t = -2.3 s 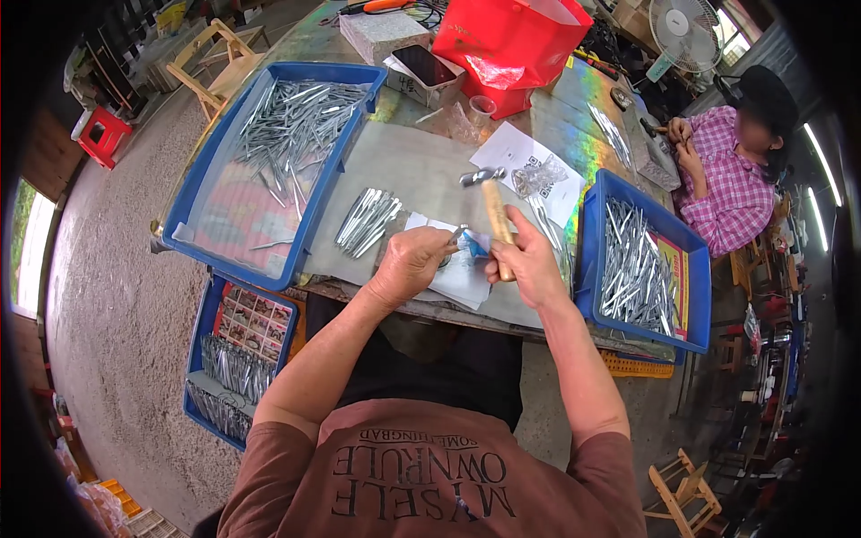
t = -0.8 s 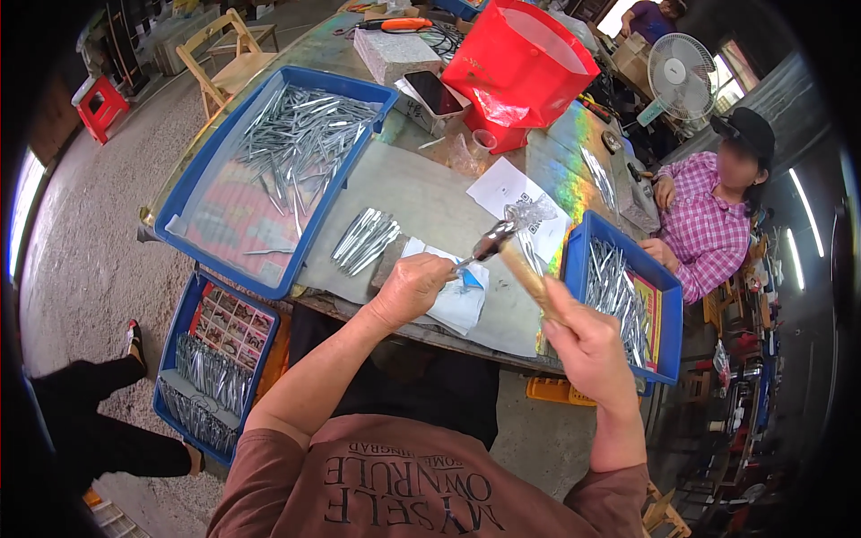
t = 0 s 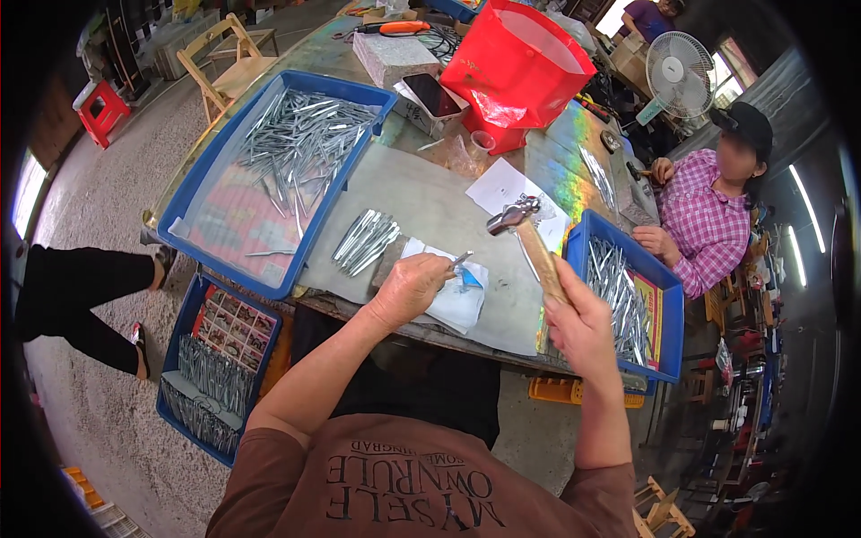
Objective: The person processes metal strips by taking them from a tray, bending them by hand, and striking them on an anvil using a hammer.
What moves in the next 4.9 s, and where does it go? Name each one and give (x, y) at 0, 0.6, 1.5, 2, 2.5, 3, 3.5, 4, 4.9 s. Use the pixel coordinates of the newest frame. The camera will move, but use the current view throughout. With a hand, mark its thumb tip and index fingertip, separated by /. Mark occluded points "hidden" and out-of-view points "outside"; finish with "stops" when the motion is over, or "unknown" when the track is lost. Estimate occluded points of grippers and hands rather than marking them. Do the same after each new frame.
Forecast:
wooden-handled ball-peen hammer: (535, 249) (472, 261) stops
thin metal strip: (456, 262) (410, 226) hidden hidden hidden hidden hidden hidden hidden
thin metal strip: (270, 253) (270, 253) (270, 253) (270, 253) (278, 252) (293, 215) (410, 316) (418, 322) (411, 320)
left hand: (451, 273)/(446, 272) (430, 238)/(434, 244) (368, 253)/(362, 249) (364, 254)/(361, 250) (278, 239)/(277, 235) (284, 228)/(283, 221) (412, 313)/(415, 311) (427, 331)/(429, 333) (416, 326)/(418, 330)
right hand: (548, 302)/(552, 260) (485, 273)/(478, 252) (526, 302)/(509, 296) (517, 306)/(500, 302) (519, 308)/(501, 306) (518, 316)/(501, 318) (440, 346)/(430, 350) (494, 318)/(491, 311) (519, 303)/(519, 298)

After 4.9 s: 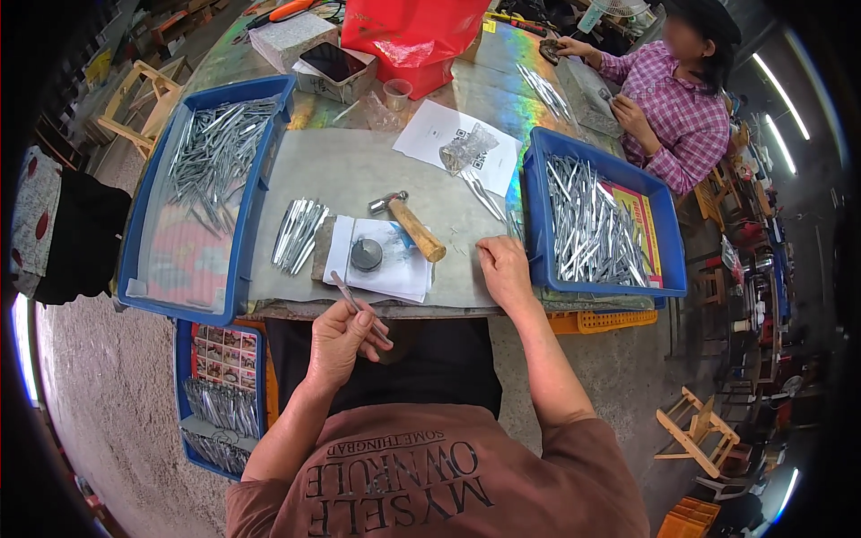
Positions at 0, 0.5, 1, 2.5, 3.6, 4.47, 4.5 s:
thin metal strip: (358, 307) (361, 308) (379, 314) (361, 301) (331, 251) (353, 230) (353, 230)
left hand: (368, 310)/(373, 312) (375, 315)/(379, 312) (394, 325)/(398, 324) (371, 304)/(380, 302) (350, 251)/(355, 258) (367, 233)/(369, 234) (368, 233)/(370, 234)
right hand: (483, 250)/(482, 245) (475, 250)/(478, 249) (473, 273)/(470, 271) (410, 321)/(407, 331) (410, 312)/(403, 322) (430, 319)/(423, 330) (432, 318)/(425, 329)

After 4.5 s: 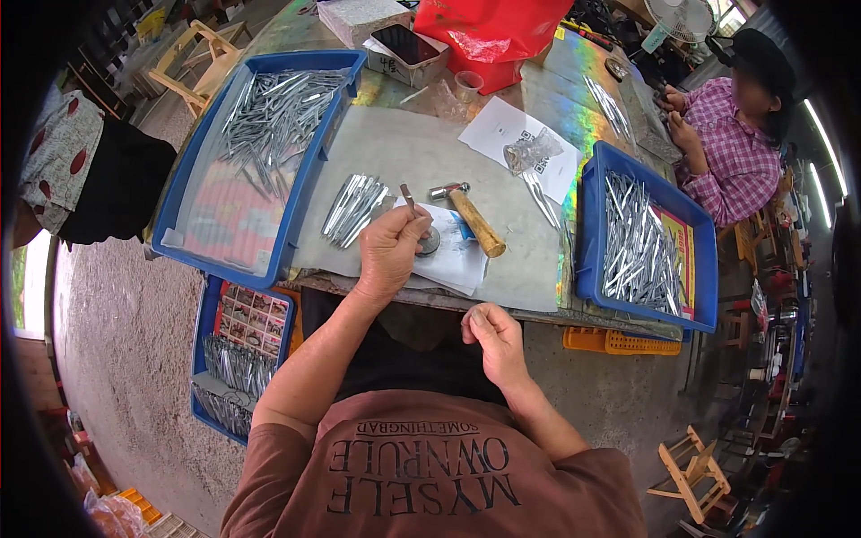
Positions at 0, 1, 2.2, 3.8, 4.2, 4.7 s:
wooden-handled ball-peen hammer: (472, 218) (508, 191) (621, 217) (473, 218) stops
thin metal strip: (413, 213) (441, 223) (449, 225) (369, 183) (348, 216) hidden
left hand: (426, 218)/(427, 219) (439, 231)/(437, 229) (447, 232)/(439, 234) (390, 194)/(396, 201) (350, 216)/(344, 214) (349, 215)/(342, 216)
right hand: (477, 312)/(467, 322) (520, 242)/(512, 209) (594, 292)/(611, 225) (486, 224)/(473, 204) (520, 233)/(505, 224) (528, 255)/(509, 246)

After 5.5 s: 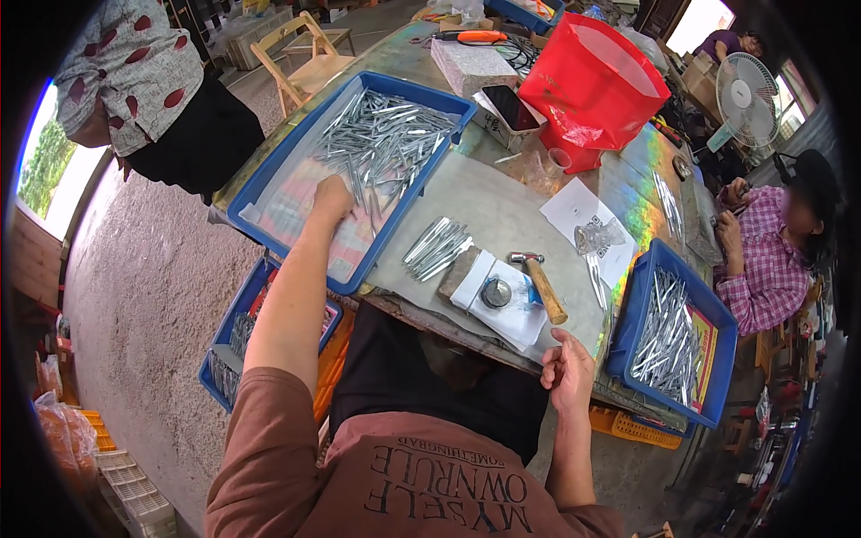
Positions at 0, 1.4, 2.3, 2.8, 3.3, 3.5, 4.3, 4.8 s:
thin metal strip: hidden (490, 348) (475, 340) (491, 347) (499, 347) (494, 343) (477, 330) (477, 332)
left hand: (353, 199)/(341, 200) (496, 359)/(495, 361) (482, 353)/(486, 349) (498, 360)/(498, 364) (506, 364)/(504, 369) unknown
right hand: (573, 337)/(555, 332) (495, 373)/(483, 387) (569, 318)/(570, 318) (553, 347)/(549, 349) (516, 361)/(514, 366) (513, 361)/(512, 367) (512, 359)/(502, 369) (511, 358)/(502, 367)

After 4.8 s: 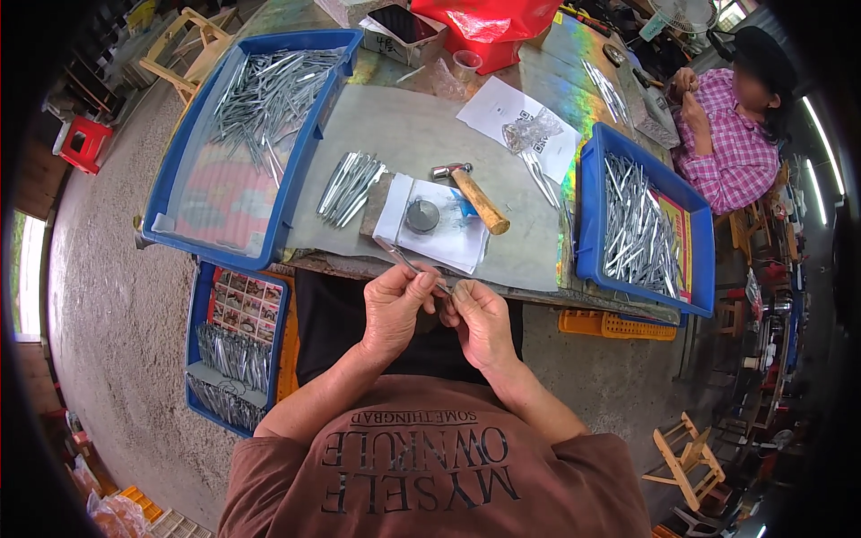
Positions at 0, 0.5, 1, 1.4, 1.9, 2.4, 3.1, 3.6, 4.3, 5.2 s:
wooden-handled ball-peen hammer: (476, 196) (476, 196) (476, 196) (476, 196) (476, 196) (504, 166) (634, 174) (699, 163) (523, 208) (470, 201)
thin metal strip: (413, 268) (409, 261) (390, 191) (405, 187) (422, 196) (439, 199) (443, 197) (452, 199) (454, 200) (392, 178)
left hand: (431, 276)/(435, 273) (417, 258)/(424, 259) (408, 197)/(414, 201) (422, 194)/(423, 195) (430, 204)/(427, 201) (441, 207)/(436, 204) (443, 208)/(435, 209) (446, 209)/(442, 207) (445, 213)/(440, 214) (412, 195)/(413, 199)
right hand: (460, 287)/(454, 299) (452, 279)/(449, 287) (472, 286)/(463, 300) (482, 290)/(471, 303) (523, 200)/(518, 204) (508, 205)/(500, 178) (619, 269)/(646, 194) (656, 255)/(686, 183) (558, 269)/(551, 210) (472, 203)/(464, 178)

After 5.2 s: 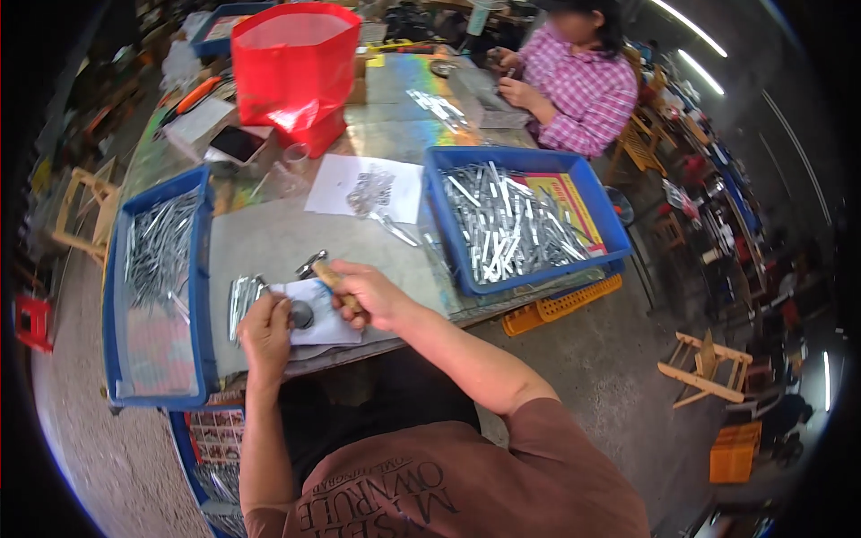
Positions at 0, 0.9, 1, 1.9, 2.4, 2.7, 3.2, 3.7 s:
thin metal strip: (264, 295) (232, 302) (233, 303) hidden hidden hidden hidden hidden
thin metal strip: hidden hidden hidden hidden hidden hidden (208, 318) (317, 366)
left hand: (284, 301)/(287, 304) (241, 319)/(238, 320) (242, 319)/(238, 322) (223, 315)/(220, 315) (194, 325)/(188, 322) (183, 328)/(181, 327) (217, 338)/(212, 319) (321, 367)/(326, 357)
right hand: (335, 285)/(326, 264) (396, 297)/(381, 294) (394, 299)/(379, 299) (393, 310)/(379, 317) (393, 314)/(380, 321) (395, 315)/(382, 322) (374, 340)/(365, 347) (345, 373)/(347, 387)

